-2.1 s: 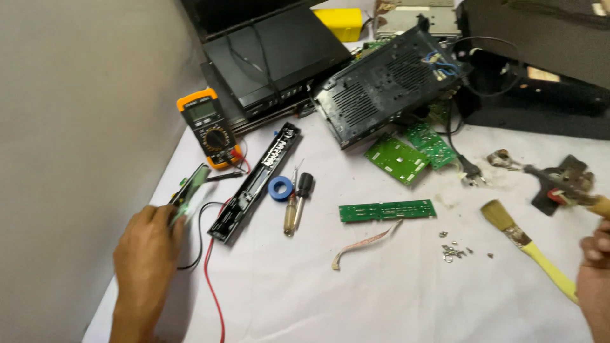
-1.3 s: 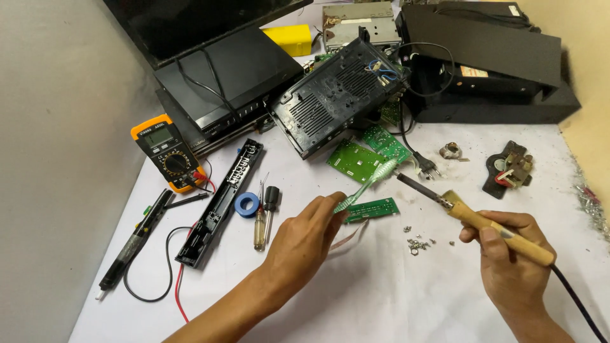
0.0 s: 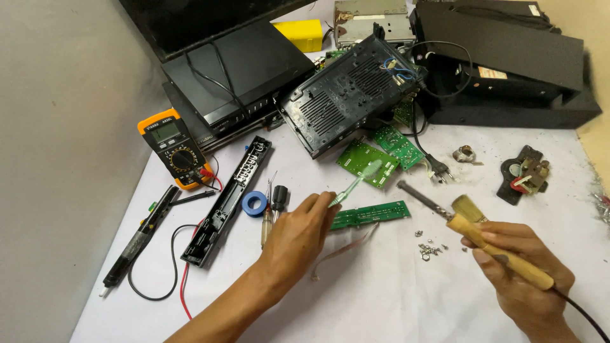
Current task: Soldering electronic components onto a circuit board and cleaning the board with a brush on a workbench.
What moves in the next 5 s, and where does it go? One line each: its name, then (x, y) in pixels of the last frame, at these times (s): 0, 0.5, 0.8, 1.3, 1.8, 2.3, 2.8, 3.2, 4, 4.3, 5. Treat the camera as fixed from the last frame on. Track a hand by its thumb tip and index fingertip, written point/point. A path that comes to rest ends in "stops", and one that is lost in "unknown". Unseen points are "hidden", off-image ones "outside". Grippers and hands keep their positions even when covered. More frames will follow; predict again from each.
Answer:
green toothbrush: (342, 196) (349, 203) (344, 200) (337, 192) (332, 193) (348, 206) (334, 198) (340, 200) (369, 211) (372, 212) (309, 180)
wooden-handled soldering iron: (472, 233) (462, 237) (467, 238) (476, 231) (481, 231) (482, 232) (483, 229) (498, 225) (493, 226) stops
left hand: (338, 210)/(333, 204) (338, 212)/(336, 200) (338, 210)/(334, 199) (331, 207)/(328, 195) (325, 208)/(323, 193) (336, 220)/(334, 207) (328, 213)/(325, 202) (332, 214)/(330, 201) (338, 225)/(347, 207) (351, 227)/(352, 207) (308, 191)/(301, 177)
right hand: (479, 254)/(486, 240) (469, 259)/(475, 248) (476, 258)/(486, 247) (491, 252)/(502, 240) (503, 254)/(506, 236) (501, 255)/(507, 237) (497, 251)/(506, 238) (530, 231)/(524, 233) (526, 219)/(519, 230) (526, 220)/(516, 231) (530, 226)/(524, 243)

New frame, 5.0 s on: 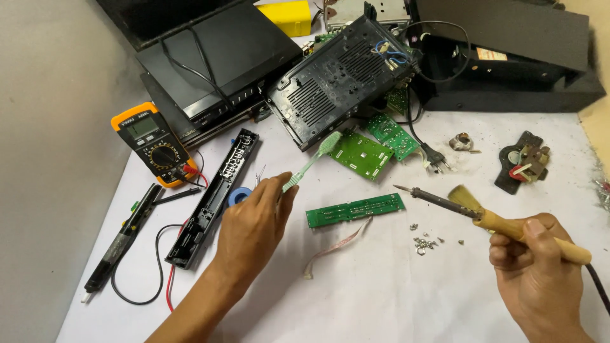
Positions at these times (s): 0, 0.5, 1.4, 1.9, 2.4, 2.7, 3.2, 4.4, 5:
green toothbrush: (296, 178) (287, 174) (332, 210) (321, 196) (333, 210) (326, 203) (186, 185) (132, 255) (132, 255)
wooden-handled soldering iron: (492, 222) (492, 224) (473, 232) (466, 236) (453, 247) (453, 248) (493, 219) (518, 206) (504, 207)
long green circuit board with ribbon cable: (356, 210) (356, 210) (356, 210) (356, 210) (356, 210) (356, 210) (356, 210) (349, 219) (346, 221)
left hand: (295, 190)/(287, 175) (281, 189)/(274, 189) (317, 216)/(322, 233) (309, 210)/(315, 213) (324, 225)/(325, 208) (316, 215)/(316, 199) (181, 201)/(173, 203) (318, 232)/(322, 208) (311, 236)/(322, 212)
right hand: (530, 220)/(523, 237) (528, 230)/(517, 237) (493, 254)/(497, 238) (477, 260)/(486, 249) (464, 277)/(463, 264) (465, 282)/(463, 263) (503, 239)/(516, 231) (548, 204)/(550, 211) (534, 207)/(530, 210)

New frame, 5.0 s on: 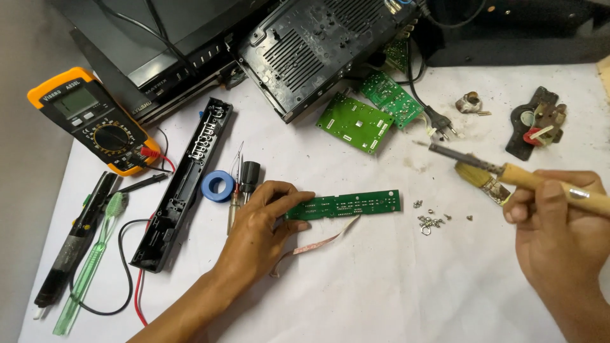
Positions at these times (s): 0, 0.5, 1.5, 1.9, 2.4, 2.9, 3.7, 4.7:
wooden-handled soldering iron: (519, 177) (504, 208) (508, 216) (510, 225) (507, 228) (503, 229) (500, 229) (491, 228)
long green circuit board with ribbon cable: (342, 205) (344, 202) (350, 195) (353, 192) stops
left hand: (303, 221)/(313, 194) (307, 219)/(314, 190) (312, 211)/(313, 178) (316, 212)/(307, 183) stops
right hand: (556, 176)/(549, 179) (525, 201)/(528, 212) (524, 211)/(528, 217) (521, 217)/(533, 222) (518, 219)/(530, 224) (513, 219)/(525, 225) (510, 220)/(522, 224) (499, 219)/(513, 222)

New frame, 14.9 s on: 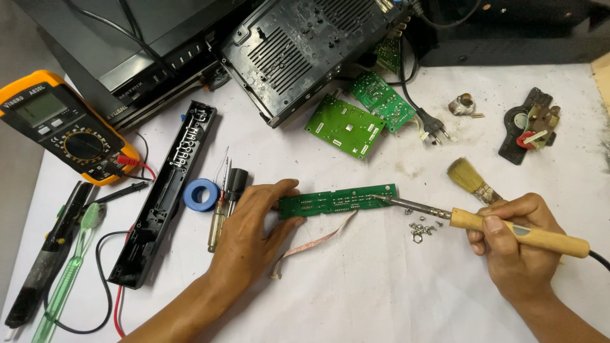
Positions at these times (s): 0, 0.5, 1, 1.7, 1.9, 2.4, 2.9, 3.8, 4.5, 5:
right hand: (493, 212)/(496, 218) (494, 212)/(498, 218) (492, 212)/(496, 218) (493, 211)/(497, 218) (493, 211)/(496, 217) (492, 209)/(494, 217) (495, 209)/(497, 215) (505, 210)/(507, 216) (493, 214)/(498, 219) (491, 213)/(494, 219)

